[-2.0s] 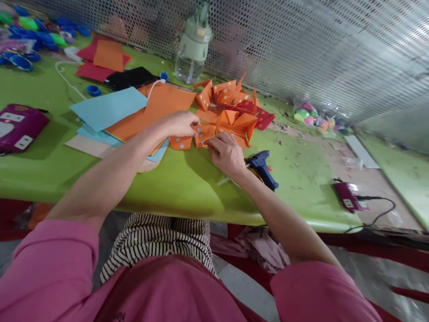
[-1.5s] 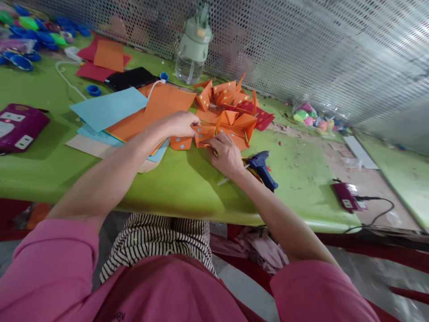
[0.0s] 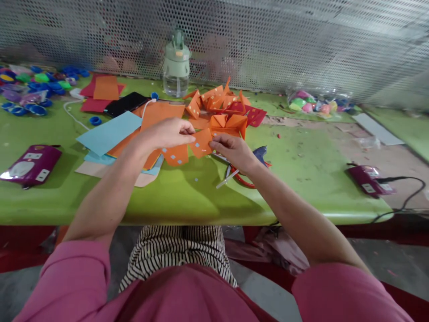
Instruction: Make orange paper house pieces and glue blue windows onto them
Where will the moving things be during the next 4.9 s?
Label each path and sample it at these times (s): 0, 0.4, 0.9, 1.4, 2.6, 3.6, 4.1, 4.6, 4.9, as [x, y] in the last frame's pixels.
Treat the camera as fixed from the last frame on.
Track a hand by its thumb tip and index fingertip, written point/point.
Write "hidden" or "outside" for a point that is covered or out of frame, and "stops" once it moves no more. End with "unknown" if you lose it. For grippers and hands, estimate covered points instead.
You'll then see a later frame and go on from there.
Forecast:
orange paper house piece with blue windows: [189, 147] [193, 162] stops
blue hot glue gun: [259, 156] [258, 161] [283, 157] [232, 175] [227, 175] [245, 168] stops
left hand: [194, 139]/[194, 139] [200, 151]/[192, 149] [194, 153]/[193, 153] stops
right hand: [210, 142]/[211, 147] [254, 171]/[259, 154] [268, 164]/[263, 161] [224, 182]/[233, 189] [220, 180]/[234, 190] [249, 170]/[256, 162] [199, 178]/[195, 178] [200, 178]/[197, 178] [202, 178]/[198, 181]

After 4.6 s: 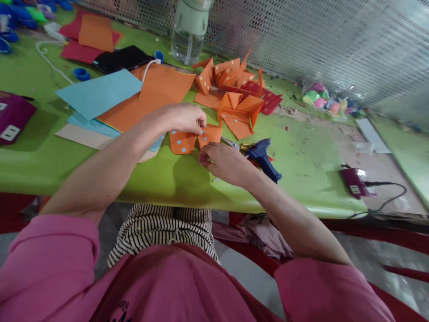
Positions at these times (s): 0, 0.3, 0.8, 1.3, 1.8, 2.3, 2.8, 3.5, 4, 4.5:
right hand: [203, 161]/[200, 161] [205, 161]/[201, 164] [203, 164]/[197, 164] [217, 151]/[215, 151] [212, 148]/[216, 141] [219, 147]/[213, 146] [217, 146]/[218, 139] [214, 145]/[211, 143] [212, 143]/[215, 142] [224, 151]/[210, 147]

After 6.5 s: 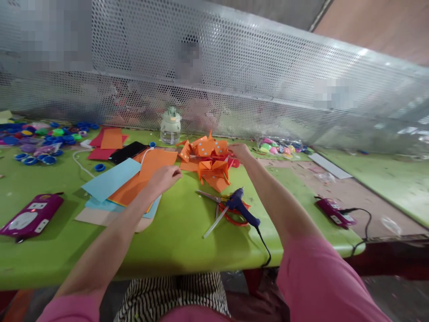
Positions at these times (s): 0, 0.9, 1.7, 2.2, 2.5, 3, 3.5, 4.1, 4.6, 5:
blue hot glue gun: [239, 204] [239, 204] [239, 204] [239, 204] [239, 204] [239, 204] [233, 204] [264, 195] [271, 193] [271, 193]
scissors with red and yellow handles: [227, 207] [227, 207] [227, 207] [227, 207] [227, 207] [227, 207] [227, 207] [253, 198] [259, 193] [259, 193]
large orange paper sheet: [137, 182] [137, 182] [137, 182] [146, 179] [148, 177] [140, 170] [162, 183] [167, 184] [170, 183] [166, 189]
metal tweezers: [217, 211] [217, 211] [217, 211] [217, 211] [217, 211] [217, 211] [217, 211] [217, 211] [215, 212] [216, 199]
left hand: [180, 174]/[181, 177] [87, 202]/[88, 208] [138, 202]/[142, 198] [136, 197]/[138, 199] [139, 193]/[135, 194] [136, 189]/[130, 189] [151, 204]/[146, 204] [154, 202]/[149, 205] [162, 203]/[158, 203] [168, 205]/[166, 207]

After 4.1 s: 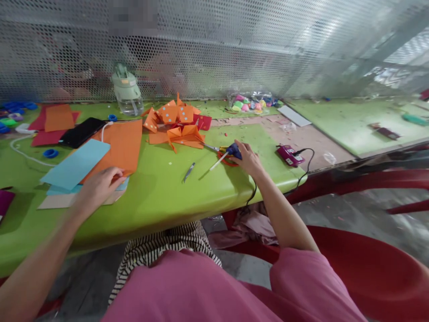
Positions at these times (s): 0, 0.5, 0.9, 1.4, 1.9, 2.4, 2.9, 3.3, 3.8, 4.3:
scissors with red and yellow handles: [223, 154] [229, 148] stops
large orange paper sheet: [119, 152] [122, 150] [124, 156] [128, 146] [129, 161] [158, 182] [143, 175] [152, 180] [155, 177] [160, 174]
light blue paper sheet: [77, 164] [77, 164] [77, 164] [70, 160] [41, 163] [43, 161] stops
metal tweezers: [189, 172] [187, 173] [189, 161] [191, 149] stops
left hand: [124, 175]/[121, 179] [134, 174]/[131, 175] [140, 175]/[139, 177] [127, 169]/[113, 145] [87, 168]/[87, 150] [136, 220]/[150, 209] [147, 202]/[149, 199] [153, 206]/[156, 207] [149, 177]/[141, 180] [146, 183]/[136, 187]
right hand: [229, 157]/[233, 140] [197, 166]/[191, 162] [175, 160]/[169, 151] [144, 153]/[140, 155] [167, 165]/[164, 165] [197, 192]/[190, 190] [200, 195]/[198, 186] [194, 201]/[188, 187] [201, 190]/[202, 192] [202, 190]/[204, 194]

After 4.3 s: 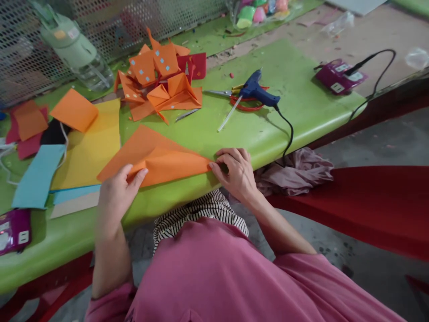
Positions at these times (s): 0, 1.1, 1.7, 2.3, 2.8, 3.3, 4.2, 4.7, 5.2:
left hand: [142, 172]/[134, 179] [145, 167]/[137, 169] [143, 166]/[135, 168] [144, 166]/[137, 168] stops
right hand: [210, 163]/[214, 166] [216, 165]/[218, 165] [218, 162]/[220, 165] [216, 165]/[213, 159] [198, 186]/[196, 168] [198, 186]/[196, 172] [200, 185]/[199, 169] stops

